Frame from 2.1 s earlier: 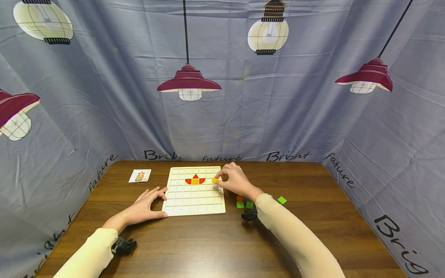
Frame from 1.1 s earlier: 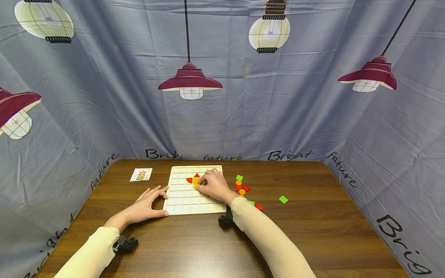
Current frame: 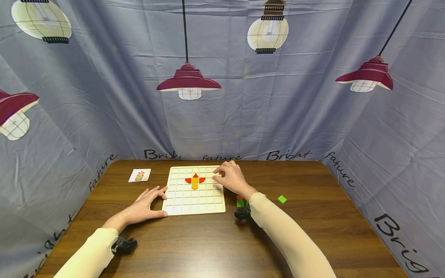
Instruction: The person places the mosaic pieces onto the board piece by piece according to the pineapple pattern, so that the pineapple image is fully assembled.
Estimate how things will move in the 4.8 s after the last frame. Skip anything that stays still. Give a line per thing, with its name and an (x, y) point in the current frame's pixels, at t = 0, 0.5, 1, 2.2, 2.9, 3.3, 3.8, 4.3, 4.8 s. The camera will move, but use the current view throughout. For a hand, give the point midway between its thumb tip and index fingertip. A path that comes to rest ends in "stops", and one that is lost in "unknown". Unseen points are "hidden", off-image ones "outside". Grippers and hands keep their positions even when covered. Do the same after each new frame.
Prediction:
red quarter-circle mosaic piece: (246, 189) (246, 189) (245, 189) (251, 189) (255, 190) stops
right hand: (217, 176) (242, 177) (249, 188) (253, 189) (260, 191) stops

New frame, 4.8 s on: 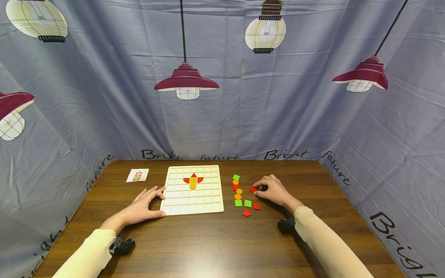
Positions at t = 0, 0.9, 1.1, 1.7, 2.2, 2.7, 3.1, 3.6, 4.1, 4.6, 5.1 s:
red quarter-circle mosaic piece: (253, 189) (224, 182) (213, 184) (200, 186) stops
right hand: (258, 192) (228, 184) (217, 185) (205, 187) (205, 186) (205, 187) (209, 184) (232, 177) (245, 183) (238, 187) (244, 188)

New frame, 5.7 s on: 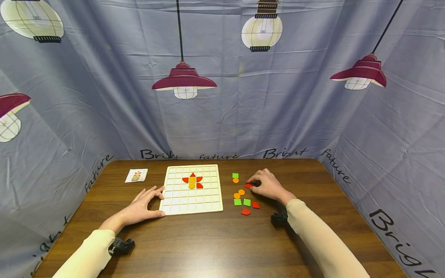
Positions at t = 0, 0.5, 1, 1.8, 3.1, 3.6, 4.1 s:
red quarter-circle mosaic piece: (248, 185) (250, 186) (251, 187) (249, 188) (224, 177) (193, 183) (185, 186)
right hand: (253, 186) (254, 187) (255, 187) (255, 188) (230, 179) (200, 184) (192, 186)

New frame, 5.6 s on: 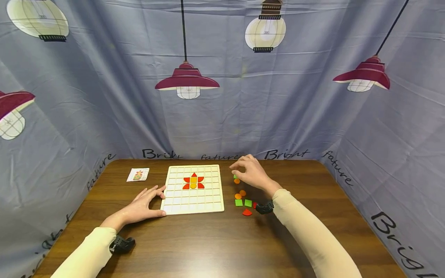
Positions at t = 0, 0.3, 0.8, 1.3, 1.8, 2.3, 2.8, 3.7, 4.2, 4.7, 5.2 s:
green square mosaic piece: (236, 176) (236, 176) (236, 176) (237, 176) (239, 176) (241, 177) (241, 177) (204, 187) (194, 192) stops
right hand: (235, 171) (250, 173) (246, 177) (243, 177) (245, 178) (246, 178) (248, 178) (211, 189) (201, 193) stops

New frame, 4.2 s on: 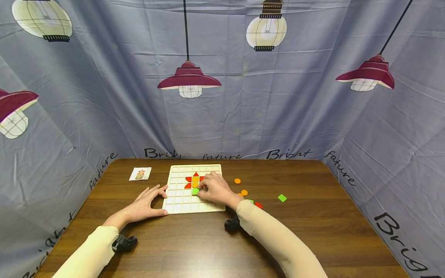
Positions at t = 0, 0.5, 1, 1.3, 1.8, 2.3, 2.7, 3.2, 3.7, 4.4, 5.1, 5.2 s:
orange round mosaic piece: (244, 192) (244, 192) (244, 192) (244, 192) (244, 192) (244, 192) (244, 192) (245, 192) (244, 193) (220, 187) (204, 191) (203, 191)
right hand: (202, 192) (202, 192) (204, 190) (221, 180) (246, 180) (248, 188) (248, 193) (248, 194) (249, 195) (225, 189) (208, 193) (208, 193)

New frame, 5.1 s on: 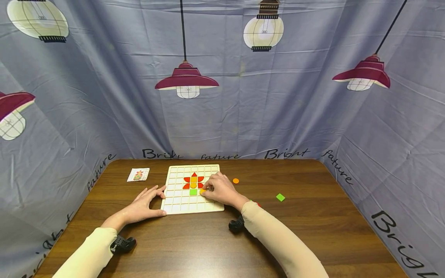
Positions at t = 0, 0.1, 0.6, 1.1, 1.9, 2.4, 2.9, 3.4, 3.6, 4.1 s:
right hand: (207, 193) (206, 193) (205, 193) (206, 192) (232, 176) (239, 179) (239, 181) stops

